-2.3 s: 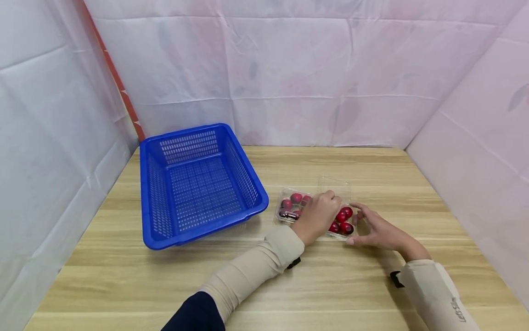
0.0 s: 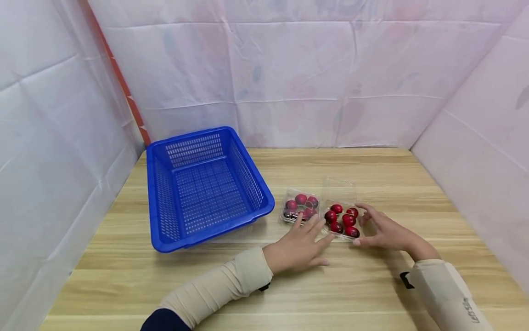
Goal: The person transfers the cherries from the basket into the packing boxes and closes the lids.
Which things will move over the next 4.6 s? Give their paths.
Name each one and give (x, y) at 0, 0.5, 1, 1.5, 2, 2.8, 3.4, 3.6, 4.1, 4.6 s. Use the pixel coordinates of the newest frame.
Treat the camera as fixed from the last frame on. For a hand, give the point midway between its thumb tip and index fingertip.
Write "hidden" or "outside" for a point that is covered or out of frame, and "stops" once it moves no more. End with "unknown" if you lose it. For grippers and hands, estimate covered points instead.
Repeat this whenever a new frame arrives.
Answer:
right hand: (366, 224) (375, 207) (375, 193) (375, 186) (360, 213) (364, 212) (372, 245) stops

